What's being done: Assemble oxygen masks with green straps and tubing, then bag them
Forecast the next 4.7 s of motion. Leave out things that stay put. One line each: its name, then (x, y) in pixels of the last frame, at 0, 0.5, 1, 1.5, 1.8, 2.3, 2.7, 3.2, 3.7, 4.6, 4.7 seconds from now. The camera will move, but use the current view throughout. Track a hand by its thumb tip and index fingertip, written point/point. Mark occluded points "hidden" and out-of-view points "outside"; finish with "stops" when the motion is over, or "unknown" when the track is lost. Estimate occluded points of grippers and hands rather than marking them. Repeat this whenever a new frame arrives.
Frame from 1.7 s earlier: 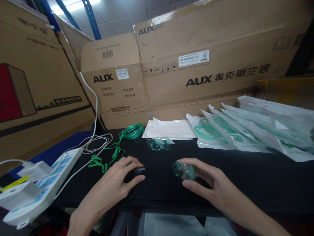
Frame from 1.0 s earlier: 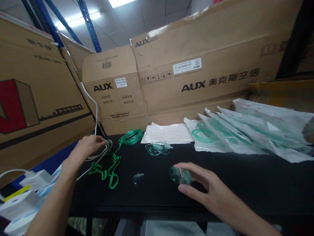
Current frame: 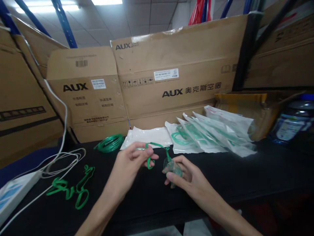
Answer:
clear green oxygen mask: (173, 171) (169, 181) (171, 183) (171, 176) (171, 178) (172, 168) (173, 168) (172, 169) (171, 169) (175, 168) (175, 166)
green elastic strap: (156, 146) (149, 162) (151, 166) (158, 159) (156, 158) (158, 160) (153, 167) (146, 175) (127, 177) (133, 175) (131, 173)
left hand: (155, 147)/(150, 149) (155, 162)/(155, 162) (157, 166)/(152, 163) (164, 180)/(163, 168) (162, 176)/(160, 167) (159, 176)/(163, 167) (159, 182)/(167, 174) (163, 183)/(168, 171) (160, 181)/(166, 164) (161, 180)/(164, 182) (160, 178)/(163, 182)
right hand: (166, 172)/(171, 168) (162, 191)/(158, 183) (167, 191)/(159, 184) (167, 177)/(159, 173) (168, 177)/(159, 175) (168, 168)/(162, 165) (169, 165)/(164, 159) (168, 169)/(163, 159) (167, 170)/(162, 160) (172, 169)/(164, 159) (173, 170)/(163, 158)

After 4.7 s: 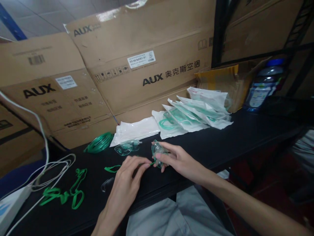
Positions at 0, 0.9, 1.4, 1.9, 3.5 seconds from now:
clear green oxygen mask: (158, 153) (154, 157) (153, 161) (152, 160) (149, 165)
green elastic strap: (113, 168) (111, 177) (131, 174) (131, 175) (132, 179)
left hand: (147, 166)/(151, 168) (147, 166)/(152, 168) (146, 166)/(151, 166) (146, 166)/(151, 166) (152, 175)/(151, 170)
right hand: (154, 156)/(148, 148) (151, 162)/(153, 155) (151, 164)/(152, 157) (151, 167)/(153, 156) (157, 162)/(157, 169)

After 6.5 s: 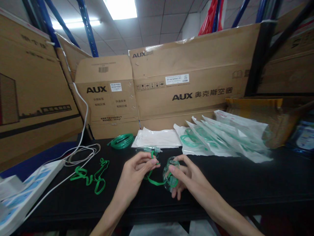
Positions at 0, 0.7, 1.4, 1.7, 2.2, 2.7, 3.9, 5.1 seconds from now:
clear green oxygen mask: (171, 174) (173, 173) (172, 171) (173, 178) (174, 180) (174, 179) (160, 177) (181, 155)
green elastic strap: (154, 180) (161, 177) (161, 172) (163, 172) (164, 167) (168, 164) (172, 169) (174, 155)
left hand: (157, 160)/(154, 160) (162, 165)/(159, 164) (164, 167)/(161, 166) (167, 171)/(164, 169) (166, 170)/(163, 175) (156, 169)/(163, 162) (161, 179)/(164, 174) (169, 176)/(170, 168)
right hand: (168, 166)/(171, 165) (167, 178)/(169, 172) (173, 172)/(165, 168) (173, 168)/(165, 170) (171, 172)/(171, 176) (175, 169)/(176, 175) (187, 164)/(186, 169) (180, 165)/(181, 151)

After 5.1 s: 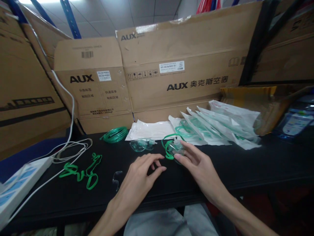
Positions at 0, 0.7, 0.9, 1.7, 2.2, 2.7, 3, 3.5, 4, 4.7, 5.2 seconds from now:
clear green oxygen mask: (175, 147) (179, 149) (184, 144) (186, 149) (184, 155) (182, 156) (182, 157) (190, 153) (239, 159) (194, 172) (191, 183)
green elastic strap: (168, 147) (161, 157) (163, 151) (169, 177) (169, 180) (167, 179) (167, 179) (167, 172) (210, 179) hidden hidden
coiled green tubing: hidden hidden hidden hidden (119, 132) (101, 122) (97, 125) (107, 104) (162, 166) (163, 180) (159, 183)
left hand: (163, 168)/(164, 160) (149, 153)/(150, 146) (146, 151)/(139, 140) (131, 135)/(132, 137) (122, 130)/(121, 129) (98, 114)/(102, 117) (85, 112)/(94, 117) (123, 112)/(124, 102) (178, 192)/(181, 176) (148, 167)/(155, 159) (152, 162)/(151, 157)
right hand: (174, 156)/(176, 143) (182, 153)/(179, 141) (187, 150)/(188, 138) (184, 147)/(183, 147) (176, 153)/(176, 153) (174, 156)/(175, 155) (174, 156)/(175, 155) (181, 153)/(176, 142) (217, 167)/(215, 163) (186, 181)/(178, 171) (184, 195)/(175, 180)

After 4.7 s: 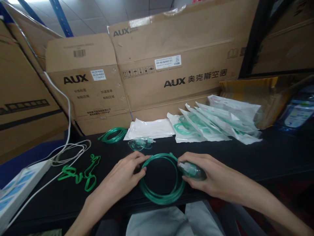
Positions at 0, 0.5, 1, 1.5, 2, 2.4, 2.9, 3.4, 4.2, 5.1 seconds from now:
clear green oxygen mask: (192, 170) (190, 182) (184, 182) (182, 182) (181, 145) (182, 150) (179, 150) (177, 148) stops
green elastic strap: hidden hidden hidden hidden (194, 164) (201, 166) (200, 168) (201, 169) stops
coiled green tubing: (162, 179) (158, 182) (156, 175) (156, 179) (155, 173) (154, 174) (156, 179) (158, 179) stops
left hand: (147, 167)/(153, 158) (150, 161)/(150, 157) (149, 150)/(144, 152) (164, 157)/(166, 152) (164, 160)/(169, 156) (163, 156)/(166, 154) (164, 154)/(166, 152) (163, 153)/(165, 149) stops
right hand: (184, 180)/(177, 169) (182, 194)/(174, 180) (177, 192)/(170, 177) (173, 191)/(165, 179) (174, 156)/(174, 150) (172, 153)/(176, 157) (168, 152)/(172, 155) (168, 149)/(171, 154) (167, 151)/(171, 155) (167, 150)/(168, 152)

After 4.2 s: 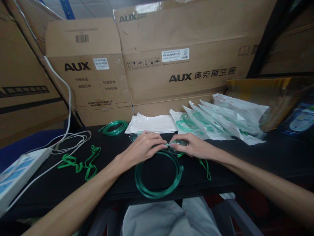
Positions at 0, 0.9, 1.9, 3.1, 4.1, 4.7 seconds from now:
clear green oxygen mask: (179, 144) (179, 143) (179, 143) (178, 142) (178, 141) (179, 134)
green elastic strap: (206, 168) (204, 167) (203, 169) (202, 165) (199, 161) (198, 158)
coiled green tubing: (158, 174) (159, 173) (160, 173) (159, 172) (166, 173) (171, 174)
left hand: (166, 148)/(167, 147) (166, 147)/(167, 145) (166, 146)/(167, 144) (167, 146)/(167, 142) (159, 159)/(157, 152) (158, 157)/(155, 155)
right hand: (170, 146)/(173, 151) (170, 145)/(170, 148) (170, 145)/(169, 147) (170, 145)/(168, 144) (169, 145)/(169, 143) (168, 139)/(173, 133)

